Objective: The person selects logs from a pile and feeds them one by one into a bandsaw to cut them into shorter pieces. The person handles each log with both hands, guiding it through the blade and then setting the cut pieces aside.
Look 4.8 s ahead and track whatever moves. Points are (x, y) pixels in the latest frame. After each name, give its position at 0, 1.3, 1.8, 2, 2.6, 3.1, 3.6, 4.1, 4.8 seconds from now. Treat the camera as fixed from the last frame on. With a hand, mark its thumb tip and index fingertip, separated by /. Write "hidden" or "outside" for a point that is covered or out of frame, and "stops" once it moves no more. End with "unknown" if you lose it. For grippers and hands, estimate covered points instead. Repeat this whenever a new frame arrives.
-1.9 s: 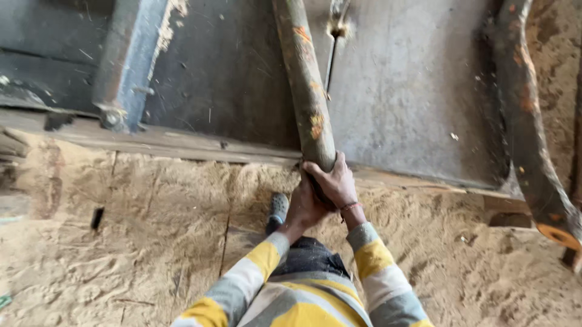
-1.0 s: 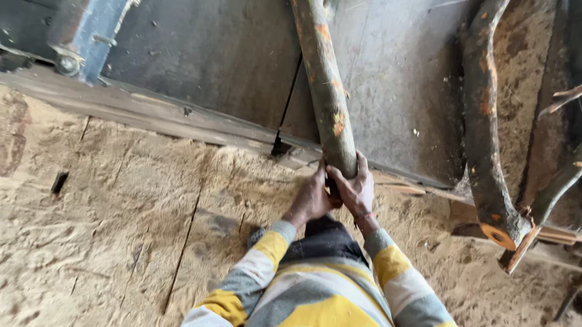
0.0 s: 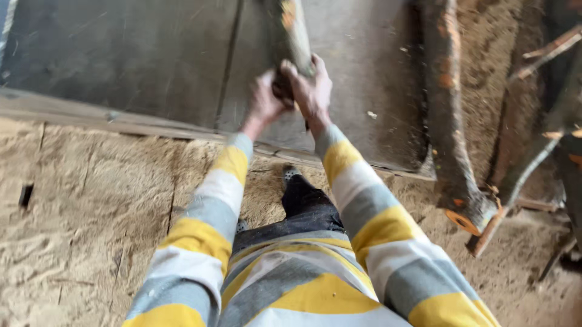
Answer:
thick curved brown log with orange patches: (443, 82) (259, 121) (138, 173) (131, 156) (122, 96) (148, 113) (202, 113) (253, 62) (270, 38)
left hand: (295, 99)/(285, 80) (248, 237)/(258, 234) (148, 294)/(173, 280) (136, 268)/(162, 263) (126, 219)/(158, 215) (196, 246)/(213, 237) (267, 186)/(288, 194) (333, 150)/(281, 137) (330, 102)/(282, 95)
right hand: (284, 63)/(310, 52) (243, 179)/(271, 162) (144, 231)/(184, 199) (136, 207)/(173, 186) (134, 149)/(180, 135) (179, 200)/(211, 172) (269, 225)/(302, 204) (340, 138)/(343, 132) (335, 96)/(339, 89)

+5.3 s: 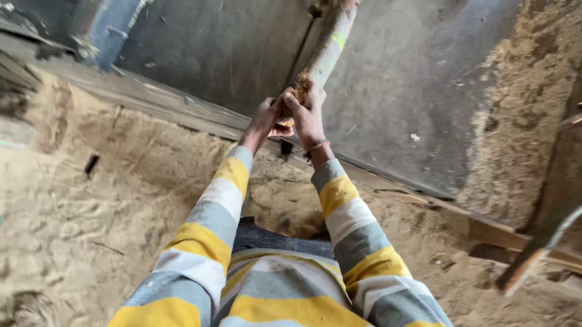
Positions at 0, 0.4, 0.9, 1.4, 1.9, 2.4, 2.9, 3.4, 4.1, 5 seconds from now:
thick curved brown log with orange patches: (329, 50) (323, 63) (311, 54) (311, 38) (305, 16) hidden hidden hidden hidden hidden
thin gray branch with side stubs: (552, 232) (552, 232) (552, 232) (552, 232) (552, 232) (552, 232) (551, 219) outside (437, 206) (249, 261)
left hand: (284, 95)/(290, 107) (285, 130)/(271, 89) (263, 126)/(255, 85) (274, 108)/(260, 66) (292, 61)/(266, 25) (271, 60)/(265, 48) (368, 188)/(377, 185) (410, 230)/(402, 242) (340, 274)/(331, 279) (211, 312)/(211, 310)
right hand: (289, 97)/(305, 78) (283, 105)/(290, 103) (275, 106)/(280, 103) (281, 83)/(281, 82) (304, 112)/(310, 107) (376, 202)/(376, 197) (490, 227)/(544, 236) (436, 191)/(436, 188) (366, 253)/(372, 242) (240, 234)/(242, 239)

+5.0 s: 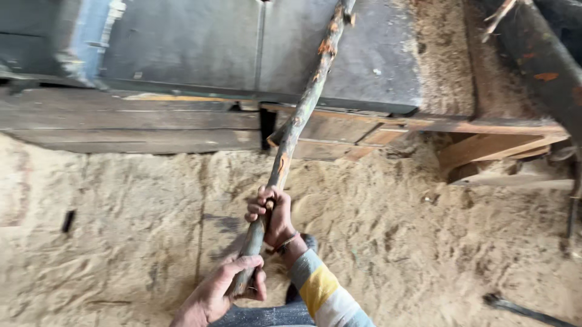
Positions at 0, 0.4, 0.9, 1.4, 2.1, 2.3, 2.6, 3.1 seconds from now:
thin gray branch with side stubs: (300, 118) (129, 145) (93, 124) (133, 122) (175, 113) (206, 78) (220, 39) outside
left hand: (260, 261)/(258, 266) (169, 279)/(173, 300) (172, 238)/(179, 256) (199, 221)/(206, 228) (199, 204)/(204, 208) (211, 187)/(209, 198) (221, 167)/(222, 177) (242, 106)/(244, 121)
right hand: (263, 193)/(267, 196) (177, 221)/(182, 227) (184, 182)/(188, 190) (211, 162)/(209, 171) (197, 170)/(198, 174) (203, 157)/(207, 161) (215, 142)/(219, 145) (239, 80)/(240, 87)

